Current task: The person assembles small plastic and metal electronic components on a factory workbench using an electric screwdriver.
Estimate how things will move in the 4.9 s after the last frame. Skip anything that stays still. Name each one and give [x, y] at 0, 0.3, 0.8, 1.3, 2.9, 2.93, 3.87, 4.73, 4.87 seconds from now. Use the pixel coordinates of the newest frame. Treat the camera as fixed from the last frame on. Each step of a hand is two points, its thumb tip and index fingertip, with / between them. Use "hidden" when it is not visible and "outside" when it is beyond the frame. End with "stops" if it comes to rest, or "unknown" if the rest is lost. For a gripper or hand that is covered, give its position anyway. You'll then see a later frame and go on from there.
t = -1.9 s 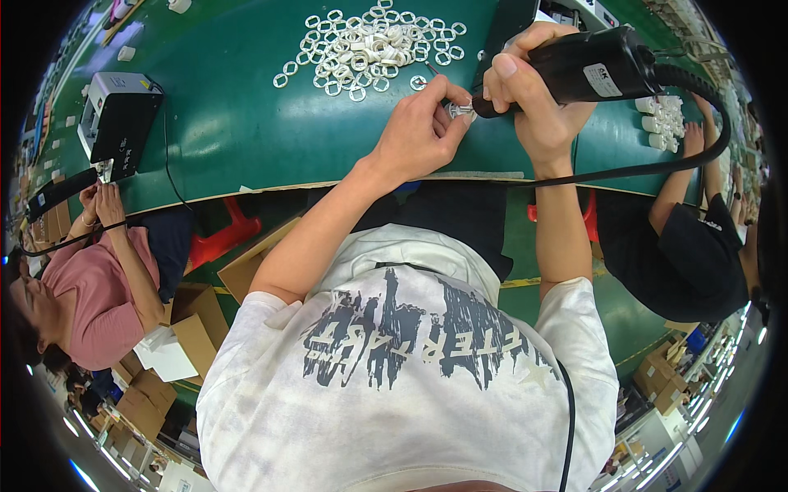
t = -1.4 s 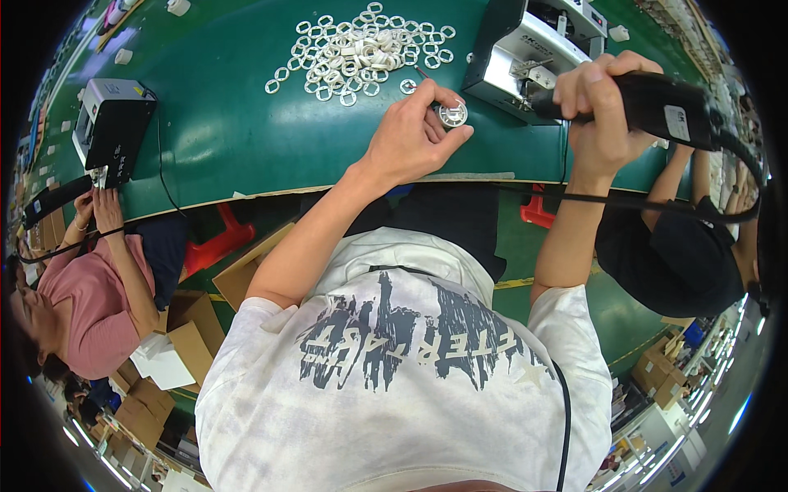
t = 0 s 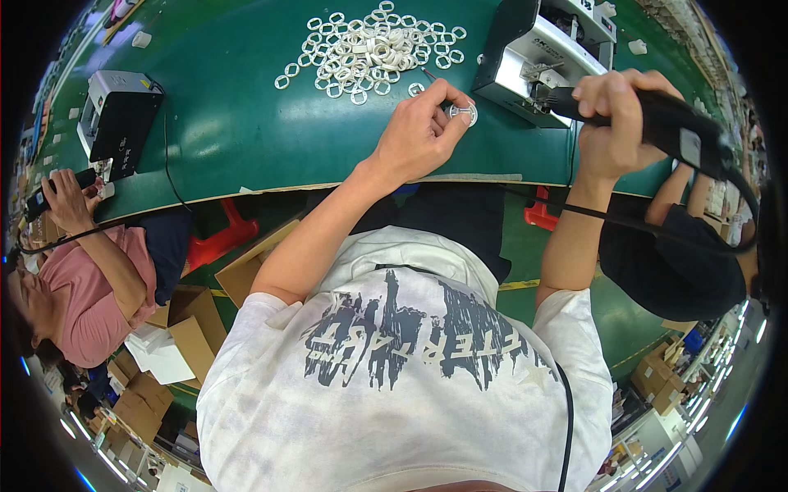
black electric screwdriver: [646, 121] [622, 122] [577, 110] [577, 93] [585, 91] stops
white lamp socket with wires: [463, 114] [462, 114] [461, 117] [458, 114] outside outside hidden hidden hidden
white lamp socket with wires: hidden hidden hidden hidden [165, 23] [169, 20] [437, 129] stops
white plastic ring: [416, 90] [416, 90] [416, 90] [416, 90] [422, 115] [424, 115] [461, 124] [468, 122] [473, 125]
left hand: [465, 122]/[457, 112] [466, 127]/[458, 111] [471, 132]/[461, 106] [471, 132]/[459, 103] [213, 0]/[182, 5] [195, 9]/[163, 19] [450, 143]/[440, 107] [452, 148]/[439, 100] [452, 145]/[440, 99]
right hand: [621, 79]/[644, 74] [568, 86]/[595, 70] [524, 79]/[548, 66] [517, 80]/[542, 57] [422, 121]/[432, 110] [422, 122]/[432, 111] [467, 131]/[469, 118] [466, 131]/[481, 108] [469, 130]/[481, 112]

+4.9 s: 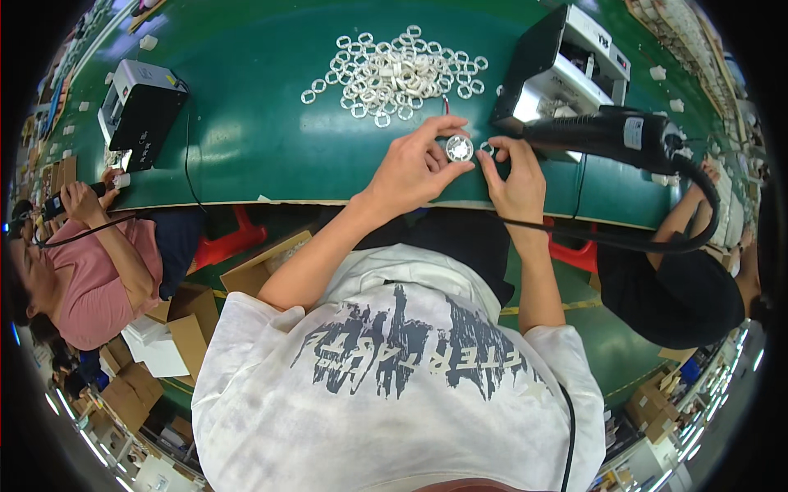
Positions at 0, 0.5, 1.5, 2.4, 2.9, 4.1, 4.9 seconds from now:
black electric screwdriver: [603, 137] [603, 137] [603, 137] [603, 137] [626, 175] [575, 124] [570, 125]
white plastic ring: [488, 149] [491, 143] [448, 139] hidden hidden hidden hidden
left hand: [467, 168]/[459, 123] [466, 162]/[460, 120] [457, 158]/[450, 117] [457, 150]/[458, 137] [459, 150]/[456, 134] [475, 152]/[469, 136] [475, 151]/[468, 134]
right hand: [484, 153]/[497, 137] [483, 152]/[503, 135] [455, 153]/[463, 134] [526, 162]/[545, 145] [595, 128]/[623, 115] [507, 104]/[533, 99] [507, 108]/[528, 97]

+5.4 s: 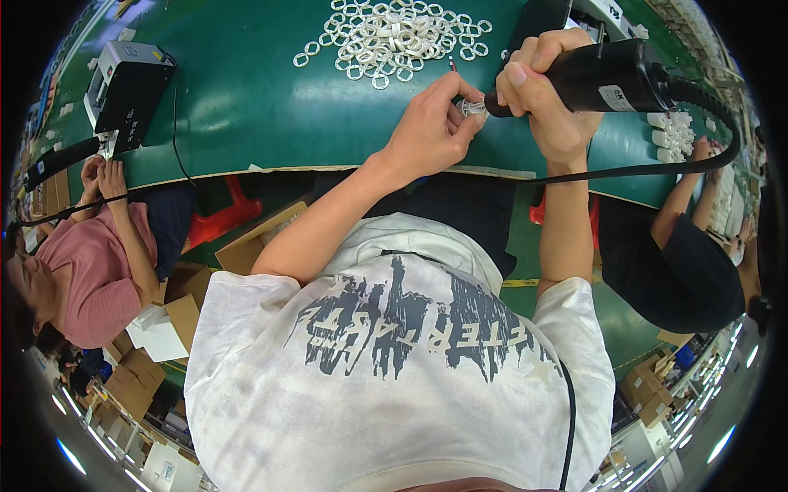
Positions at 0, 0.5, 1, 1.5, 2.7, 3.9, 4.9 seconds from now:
black electric screwdriver: [587, 79] [587, 89] [682, 167] [629, 127] [680, 154] [596, 112] [630, 110]
white lamp socket with wires: [472, 109] [471, 109] [475, 108] [476, 110] [475, 110] [474, 110] [478, 126]
left hand: [480, 121]/[472, 103] [479, 122]/[470, 102] [476, 120]/[468, 103] [483, 129]/[473, 103] [480, 127]/[473, 103] [484, 129]/[476, 100] [484, 147]/[475, 108]
right hand: [517, 72]/[533, 50] [497, 75]/[523, 63] [641, 107]/[675, 112] [570, 89]/[601, 79] [655, 104]/[681, 109] [538, 81]/[572, 67] [559, 110]/[626, 110]

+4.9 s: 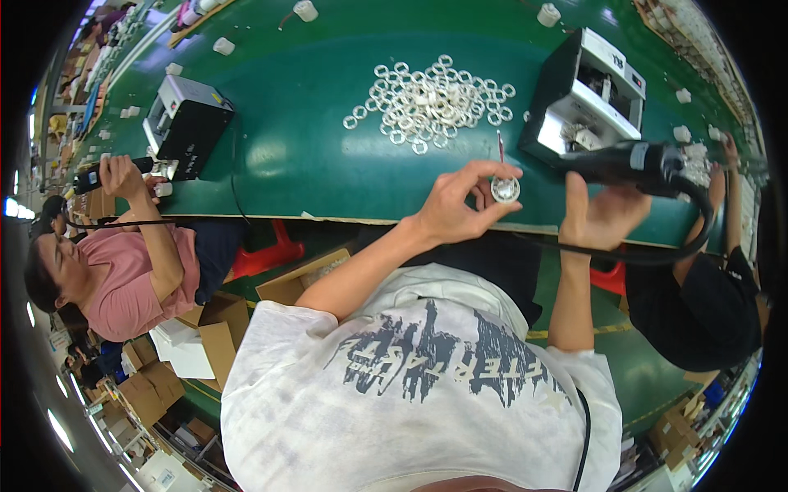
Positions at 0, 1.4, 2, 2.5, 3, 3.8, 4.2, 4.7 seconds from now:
black electric screwdriver: [625, 166] [610, 159] stops
white lamp socket with wires: [505, 188] [372, 12] hidden hidden hidden hidden hidden hidden
white lamp socket with wires: [223, 47] [252, 33] [411, 121] [487, 173] [484, 172] [475, 170] stops
white plastic ring: hidden [455, 159] [467, 162] [504, 176] [509, 175] [486, 169] [484, 169] hidden
left hand: [511, 206]/[503, 171] [265, 31]/[240, 36] [422, 130]/[406, 101] [488, 190]/[483, 153] [487, 177]/[488, 151] [486, 186]/[481, 142] [489, 185]/[483, 167] [487, 178]/[474, 166]
right hand: [573, 170]/[632, 162] [456, 166]/[462, 163] [468, 170]/[473, 155] [504, 188]/[515, 166] [503, 185]/[511, 165] [488, 182]/[496, 164] [501, 189]/[498, 162] [553, 192]/[569, 181]

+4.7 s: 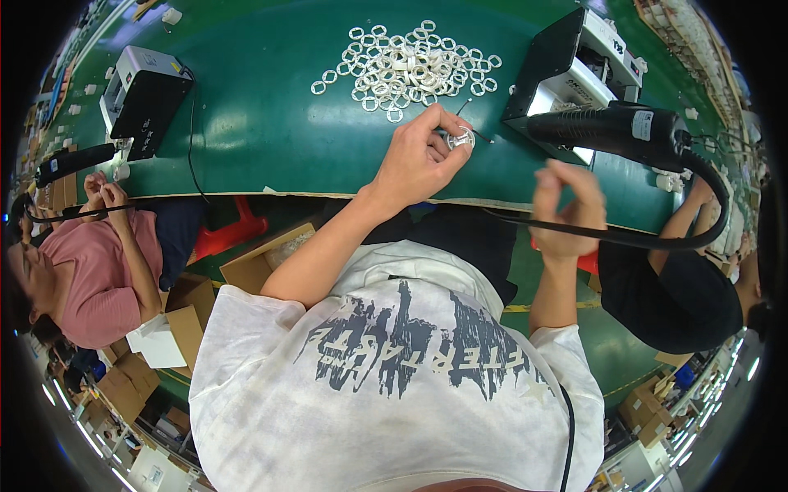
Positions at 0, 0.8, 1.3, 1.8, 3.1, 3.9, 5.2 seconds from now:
black electric screwdriver: [609, 133] [663, 194] [649, 167] [601, 141] [615, 162] [602, 155] [584, 135]
white lamp socket with wires: [459, 139] [467, 140] [480, 142] [482, 141] [482, 146] [483, 147] [478, 141]
left hand: [464, 150]/[450, 137] [475, 149]/[458, 138] [485, 151]/[470, 138] [490, 156]/[477, 140] [489, 164]/[481, 137] [491, 165]/[481, 138] [496, 162]/[481, 125]
right hand: [540, 169]/[560, 159] [634, 146]/[655, 151] [605, 121]/[625, 114] [547, 109]/[571, 101] [566, 127]/[594, 111] [548, 128]/[572, 124] [513, 117]/[539, 105]

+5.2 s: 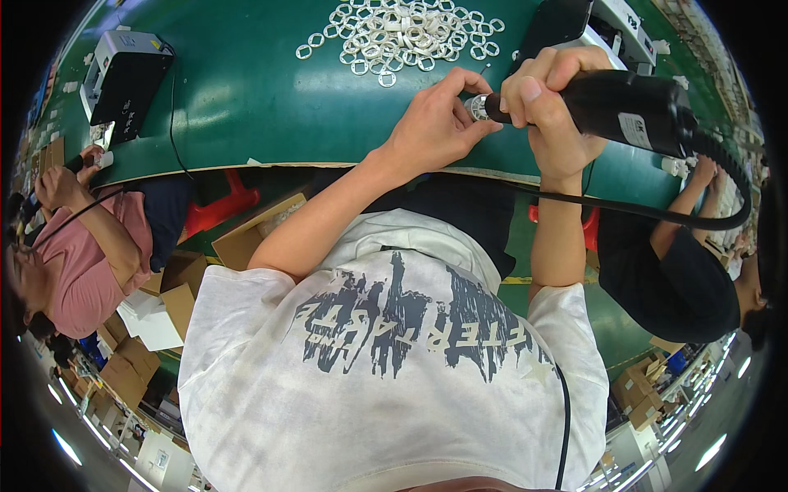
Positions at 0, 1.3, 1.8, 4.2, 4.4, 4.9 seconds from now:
black electric screwdriver: [597, 107] [618, 114] stops
white lamp socket with wires: [478, 107] outside outside outside stops
left hand: [496, 130]/[481, 91] [456, 20]/outside outside unknown
right hand: [518, 81]/[549, 70] [497, 116]/[504, 118] [481, 115]/[487, 117] [496, 108]/[500, 108] stops

